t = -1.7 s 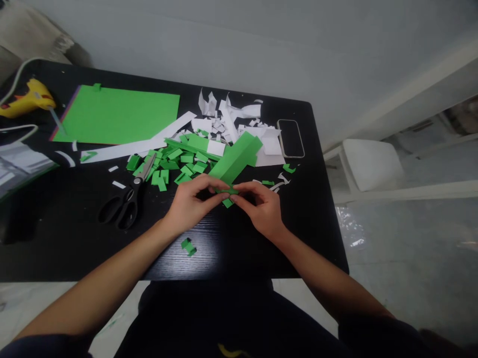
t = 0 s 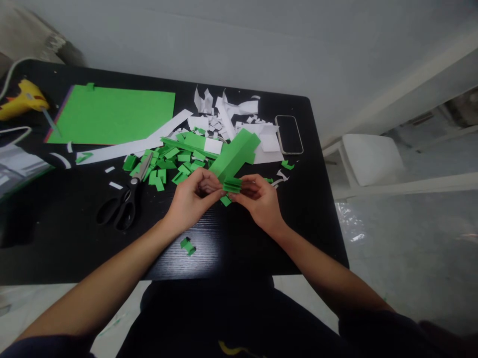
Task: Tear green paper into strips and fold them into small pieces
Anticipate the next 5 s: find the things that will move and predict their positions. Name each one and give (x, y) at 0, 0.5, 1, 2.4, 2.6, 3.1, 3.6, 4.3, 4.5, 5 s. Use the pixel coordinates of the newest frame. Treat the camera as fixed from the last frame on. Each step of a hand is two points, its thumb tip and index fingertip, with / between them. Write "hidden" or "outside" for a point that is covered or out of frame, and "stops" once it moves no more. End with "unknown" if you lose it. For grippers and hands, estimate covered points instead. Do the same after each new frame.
left hand: (228, 192)/(217, 185) (232, 197)/(227, 178) (231, 195)/(228, 186) (228, 195)/(228, 186) (228, 191)/(226, 186) (230, 190)/(226, 188) (229, 188)/(227, 192) (231, 188)/(226, 194) (229, 187)/(223, 193) (232, 193)/(228, 182)
right hand: (226, 195)/(239, 183) (230, 190)/(237, 177) (231, 190)/(233, 186) (231, 191)/(233, 186) (231, 193)/(233, 188) (230, 193)/(234, 188) (230, 193)/(233, 188) (230, 188)/(232, 189) (230, 190)/(232, 184) (227, 193)/(229, 183)

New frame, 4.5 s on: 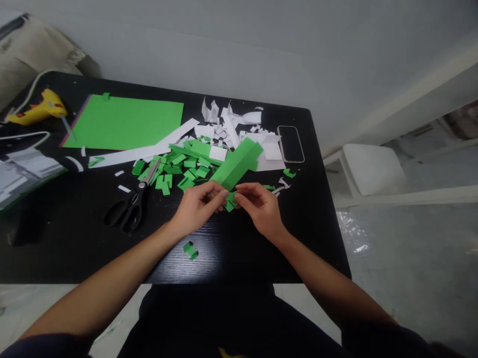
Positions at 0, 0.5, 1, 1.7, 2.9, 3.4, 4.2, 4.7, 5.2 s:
small folded green paper piece: (231, 198) (232, 191) (231, 188) (217, 232) (219, 232) (225, 220) (227, 220) (230, 194) (229, 196)
left hand: (232, 192)/(226, 199) (234, 199)/(231, 188) (232, 195)/(225, 192) (213, 235)/(206, 234) (209, 237)/(207, 225) (219, 228)/(214, 211) (219, 227)/(216, 213) (226, 203)/(219, 206) (132, 204)/(121, 203)
right hand: (233, 196)/(235, 190) (230, 199)/(232, 189) (233, 196)/(236, 188) (216, 238)/(222, 228) (218, 241)/(229, 225) (222, 232)/(226, 218) (236, 221)/(242, 211) (223, 206)/(223, 199) (226, 198)/(228, 201)

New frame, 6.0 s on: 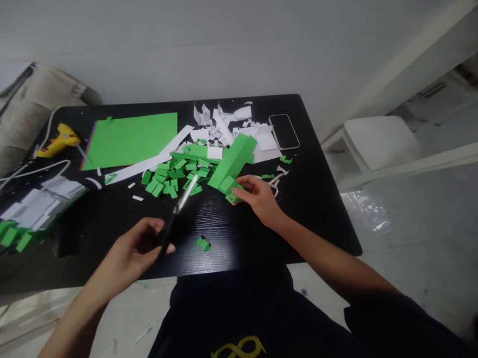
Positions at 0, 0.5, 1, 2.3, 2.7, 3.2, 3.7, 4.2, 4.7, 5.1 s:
small folded green paper piece: (232, 187) (237, 184) (233, 187) (230, 191) (229, 191) (228, 191) (229, 191) (231, 193) (232, 196) (228, 200)
black-handled scissors: (173, 217) (190, 226) (202, 223) (208, 215) (208, 215) (208, 215) (207, 215) (207, 215) (194, 204) (157, 197)
left hand: (174, 241)/(163, 230) (193, 239)/(177, 246) (199, 237)/(187, 246) (204, 228)/(193, 236) (206, 228)/(195, 235) (205, 227)/(193, 236) (205, 227)/(193, 236) (204, 228)/(193, 237) (195, 219)/(183, 232) (156, 214)/(151, 216)
right hand: (229, 190)/(234, 186) (236, 186)/(241, 182) (232, 191)/(238, 183) (227, 195)/(237, 188) (227, 195)/(237, 188) (228, 197)/(236, 189) (228, 196)/(236, 189) (227, 196)/(235, 190) (227, 194)/(234, 189) (227, 199)/(231, 197)

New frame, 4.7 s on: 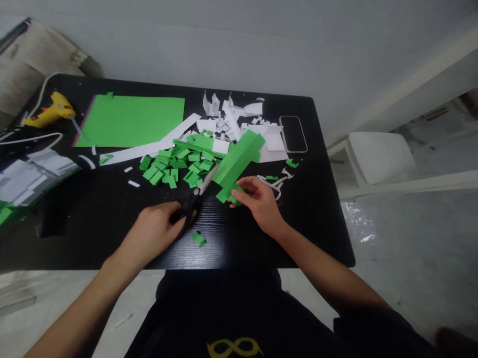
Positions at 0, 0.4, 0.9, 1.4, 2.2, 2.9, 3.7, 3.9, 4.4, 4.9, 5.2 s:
black-handled scissors: (193, 197) (155, 186) (135, 192) (112, 200) stops
left hand: (193, 212)/(179, 225) (152, 202)/(145, 205) unknown
right hand: (231, 192)/(237, 187) (229, 196)/(234, 194) (230, 193)/(241, 192) (232, 194)/(237, 191) (231, 197)/(235, 193) (231, 193)/(237, 190) (230, 193)/(236, 190) (231, 193)/(235, 190) (230, 191)/(232, 192) (231, 194)/(231, 190) (239, 203)/(229, 195)

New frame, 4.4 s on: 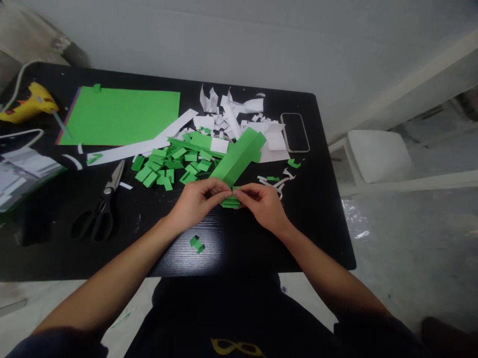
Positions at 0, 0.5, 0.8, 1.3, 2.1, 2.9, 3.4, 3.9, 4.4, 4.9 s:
small folded green paper piece: (231, 200) (231, 199) (229, 196) (226, 194) (231, 193) (232, 195) (230, 192) (230, 189) (229, 186) (229, 185)
left hand: (233, 194)/(229, 195) (232, 193)/(228, 195) (231, 189)/(226, 191) (231, 188)/(228, 191) (230, 191)/(230, 195) (226, 191)/(223, 196) (227, 190)/(224, 194) (230, 195)/(231, 184) (230, 190)/(234, 180) (230, 190)/(230, 179)
right hand: (230, 194)/(231, 194) (231, 197)/(231, 193) (239, 206)/(229, 198) (229, 198)/(229, 197) (231, 192)/(234, 194) (237, 195)/(239, 197) (229, 196)/(234, 197) (235, 190)/(234, 190) (230, 194)/(231, 187) (230, 193)/(229, 187)

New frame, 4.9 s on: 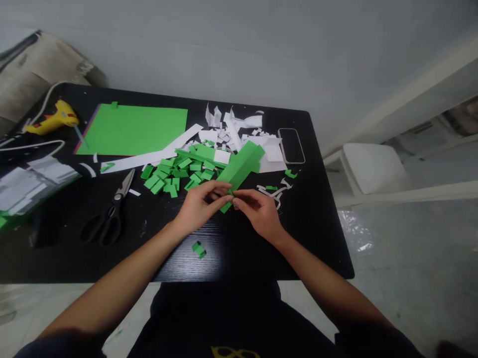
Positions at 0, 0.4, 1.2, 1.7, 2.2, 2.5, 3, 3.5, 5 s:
left hand: (231, 197)/(232, 188) (231, 198)/(233, 188) (231, 198)/(235, 188) (230, 199)/(231, 186) (230, 199)/(229, 187) (230, 199)/(229, 189) (231, 199)/(228, 191) (229, 200)/(228, 190) (228, 193)/(218, 188)
right hand: (232, 200)/(231, 195) (232, 200)/(230, 194) (230, 202)/(233, 194) (231, 201)/(236, 192) (232, 199)/(236, 192) (233, 198)/(236, 193) (232, 198)/(236, 194) (233, 198)/(236, 193) (235, 198)/(244, 193)

